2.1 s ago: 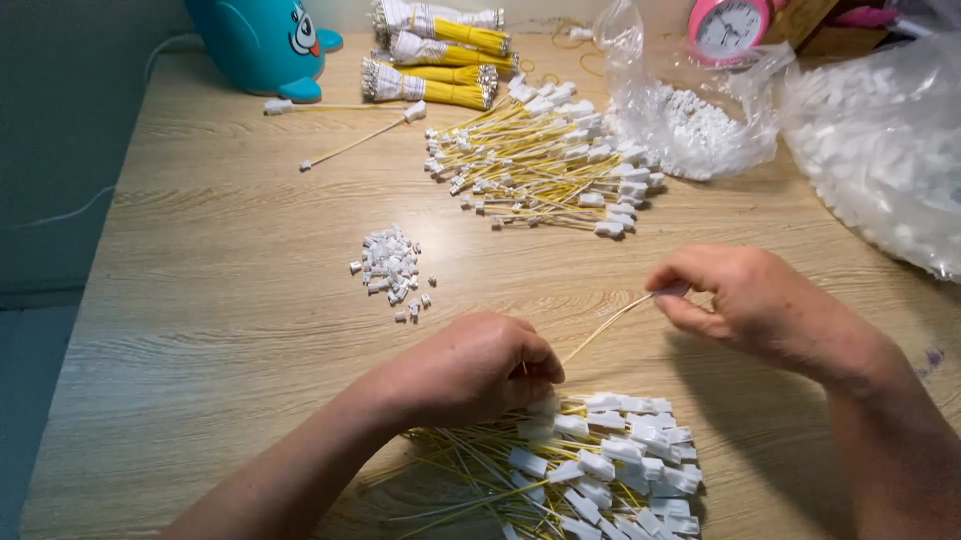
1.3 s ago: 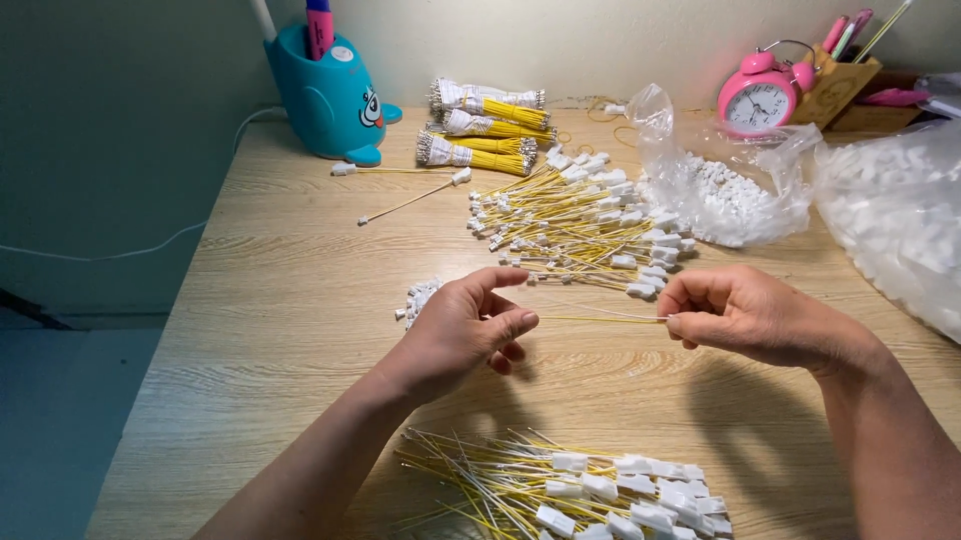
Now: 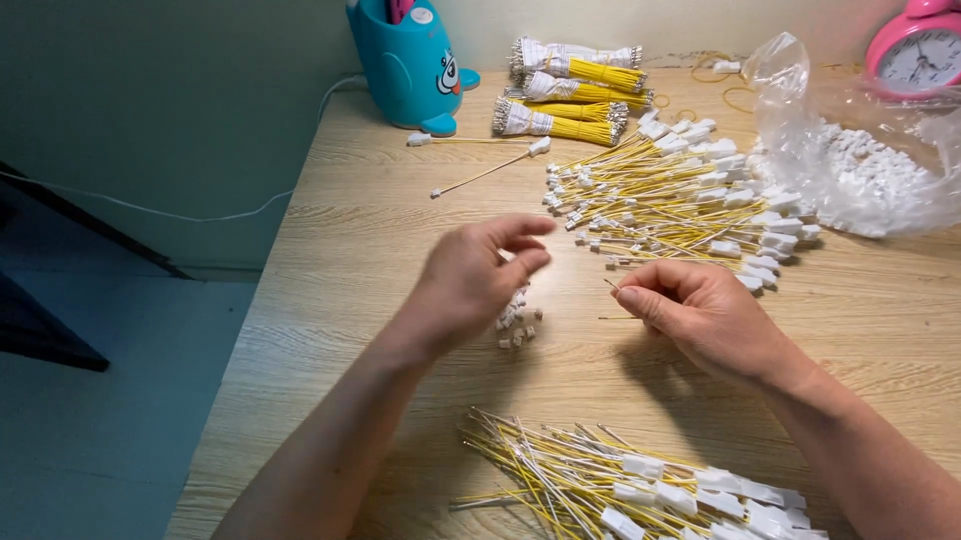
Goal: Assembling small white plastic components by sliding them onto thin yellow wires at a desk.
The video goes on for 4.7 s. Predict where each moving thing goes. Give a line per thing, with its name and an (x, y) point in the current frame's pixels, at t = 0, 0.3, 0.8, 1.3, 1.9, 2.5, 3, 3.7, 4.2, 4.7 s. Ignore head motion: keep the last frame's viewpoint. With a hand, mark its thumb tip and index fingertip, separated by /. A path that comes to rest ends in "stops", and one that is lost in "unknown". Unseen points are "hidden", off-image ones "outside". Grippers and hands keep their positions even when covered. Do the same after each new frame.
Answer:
yellow and white wire pair with white plug: (668, 305) (653, 323) (655, 328) (691, 311) (689, 311) (689, 312) (687, 317) (683, 320) (682, 324) (684, 307)
small white plastic connector: hidden hidden hidden (597, 288) (607, 296) (610, 297) (610, 303) (617, 308) (621, 308) (605, 288)
left hand: (541, 254)/(555, 224) (521, 293)/(535, 279) (542, 318)/(538, 312) (593, 280)/(602, 283) (601, 289)/(609, 293) (605, 289)/(612, 292) (605, 294)/(611, 300) (615, 303)/(617, 305) (619, 307)/(621, 308) (600, 280)/(610, 291)
right hand: (619, 294)/(613, 298) (611, 319)/(608, 320) (608, 324)/(602, 320) (639, 303)/(636, 300) (638, 301)/(634, 303) (635, 298)/(637, 306) (635, 304)/(643, 317) (636, 307)/(647, 318) (630, 312)/(641, 323) (645, 305)/(645, 316)

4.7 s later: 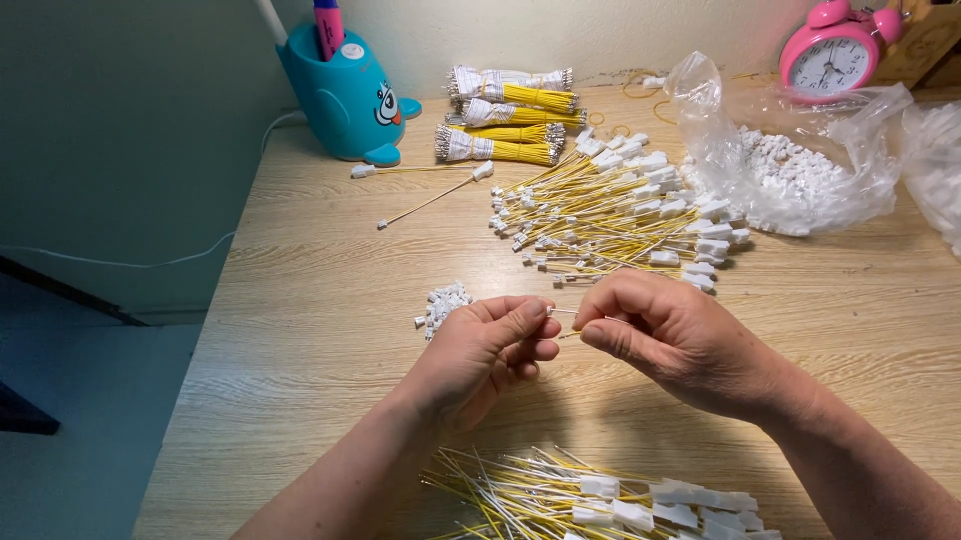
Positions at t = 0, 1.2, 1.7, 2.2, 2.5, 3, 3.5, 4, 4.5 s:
yellow and white wire pair with white plug: (622, 322) (632, 332) (632, 334) (632, 336) (633, 332) (624, 324) (608, 304) (602, 280) (599, 275)
small white plastic connector: (548, 309) (560, 323) (563, 327) (567, 331) (566, 328) (563, 320) (537, 294) (514, 282) (509, 280)
left hand: (542, 301)/(554, 310) (552, 311)/(565, 322) (554, 314)/(568, 327) (558, 320)/(570, 330) (559, 321)/(568, 327) (558, 317)/(568, 325) (531, 290)/(542, 297) (510, 278)/(504, 270) (503, 276)/(489, 268)
right hand: (583, 325)/(585, 335) (584, 325)/(608, 342) (583, 327)/(610, 342) (584, 333)/(614, 346) (584, 326)/(608, 342) (576, 320)/(586, 327) (620, 325)/(611, 316) (671, 286)/(654, 271) (672, 280)/(668, 253)

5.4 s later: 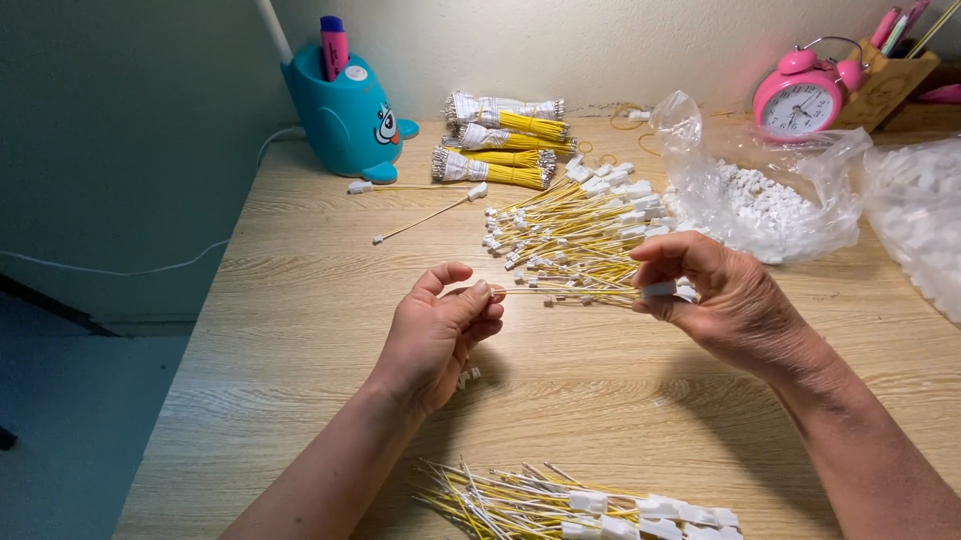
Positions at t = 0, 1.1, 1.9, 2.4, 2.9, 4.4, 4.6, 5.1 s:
yellow and white wire pair with white plug: hidden (595, 487) (600, 479) (607, 483) (648, 390) (605, 335) (605, 337) (605, 344)
left hand: (484, 287)/(465, 276) (526, 321)/(537, 301) (575, 389)/(590, 376) (586, 416)/(606, 443) (571, 386)/(583, 407) (534, 342)/(533, 343) (534, 340)/(533, 345) (528, 362)/(527, 349)
right hand: (639, 310)/(636, 260) (650, 511)/(644, 469) (655, 504)/(667, 495) (672, 495)/(680, 486) (720, 405)/(719, 387) (552, 337)/(549, 346) (551, 334)/(544, 342) (556, 343)/(553, 342)

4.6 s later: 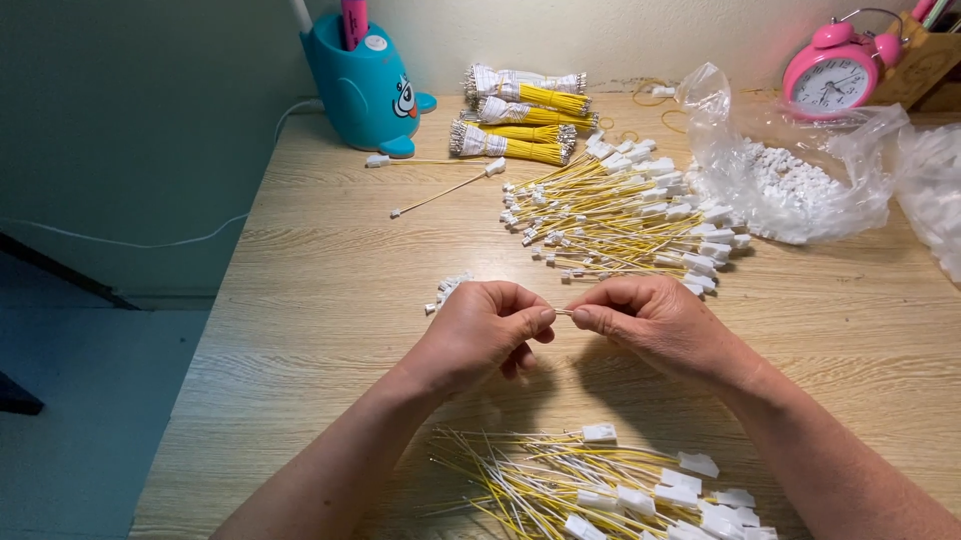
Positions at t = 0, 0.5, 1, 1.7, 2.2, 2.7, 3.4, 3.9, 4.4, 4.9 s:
yellow and white wire pair with white plug: (625, 312) (623, 320) (617, 329) (639, 317) (643, 317) (640, 317) (648, 318) (659, 317) (656, 319) (648, 318)
small white plastic connector: hidden hidden hidden (534, 293) (559, 307) (561, 309) (565, 316) (567, 321) (565, 315) (573, 316)
left hand: (553, 314)/(551, 319) (546, 334)/(545, 322) (488, 296)/(486, 280) (531, 299)/(536, 289) (558, 317)/(564, 295) (561, 315)/(557, 297) (565, 321)/(561, 302) (567, 323)/(566, 309) (570, 319)/(567, 320) (576, 319)/(575, 321)
right hand: (570, 308)/(563, 316) (574, 318)/(571, 317) (573, 328)/(567, 323) (586, 313)/(579, 308) (589, 317)/(584, 317) (592, 317)/(587, 314) (593, 316)/(590, 320) (597, 320)/(602, 327) (591, 313)/(598, 323) (588, 311)/(599, 322)

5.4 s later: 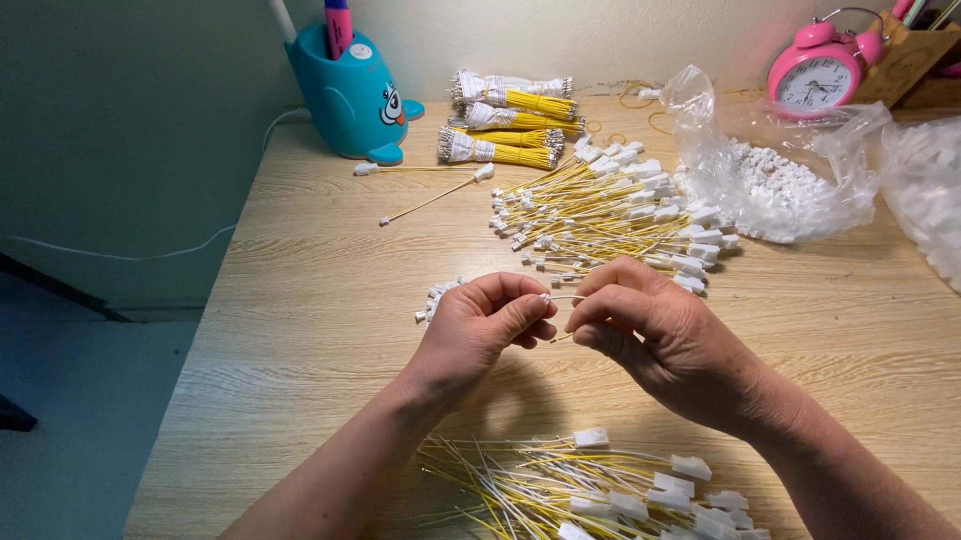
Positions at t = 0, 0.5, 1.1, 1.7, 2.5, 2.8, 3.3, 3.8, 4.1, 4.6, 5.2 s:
yellow and white wire pair with white plug: (628, 305) (628, 304) (630, 305) (633, 308) (636, 312) (636, 312) (639, 313) (620, 287) (600, 274) stops
small white plastic connector: (545, 299) (550, 304) (554, 307) (558, 312) (561, 314) (562, 316) (566, 317) (544, 289) (518, 278) stops
left hand: (548, 301)/(548, 302) (552, 307)/(554, 304) (552, 309)/(556, 308) (557, 314)/(560, 313) (561, 315)/(563, 318) (557, 318)/(562, 322) (564, 321)/(567, 319) (544, 292)/(547, 290) (514, 282)/(519, 272) (521, 281)/(519, 268) (514, 277)/(516, 256)
right hand: (581, 333)/(572, 334) (576, 312)/(583, 316) (581, 302)/(593, 318) (583, 307)/(596, 321) (579, 311)/(592, 324) (574, 316)/(591, 329) (577, 315)/(591, 326) (591, 314)/(593, 280) (641, 287)/(630, 284) (660, 285)/(655, 268) (657, 283)/(649, 276)

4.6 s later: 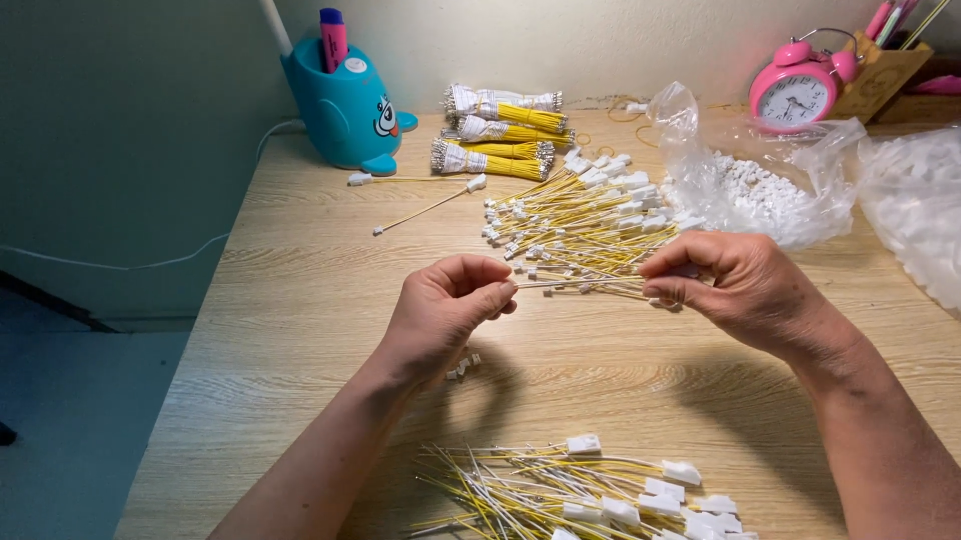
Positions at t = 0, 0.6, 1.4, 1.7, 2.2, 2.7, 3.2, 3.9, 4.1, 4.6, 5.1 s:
small white plastic connector: (512, 283) (505, 282) (523, 265) hidden hidden hidden hidden hidden hidden hidden hidden
yellow and white wire pair with white plug: (533, 449) (533, 449) (533, 449) (533, 449) (535, 437) (623, 325) (610, 326) (608, 335) (599, 330) (601, 331) (593, 347)
left hand: (513, 290)/(511, 276) (506, 286)/(508, 265) (520, 280)/(520, 253) (513, 294)/(523, 270) (540, 314)/(549, 300) (536, 337)/(552, 340) (529, 333)/(534, 331) (538, 340)/(545, 311) (537, 333)/(543, 304) (518, 341)/(527, 306) (464, 313)/(469, 305)
right hand: (648, 293)/(643, 277) (645, 291)/(638, 284) (656, 249)/(661, 257) (646, 299)/(641, 291) (596, 437)/(593, 426) (706, 327)/(704, 323) (689, 334)/(688, 324) (558, 334)/(556, 343) (553, 334)/(551, 348) (558, 319)/(558, 326) (554, 342)/(556, 348)

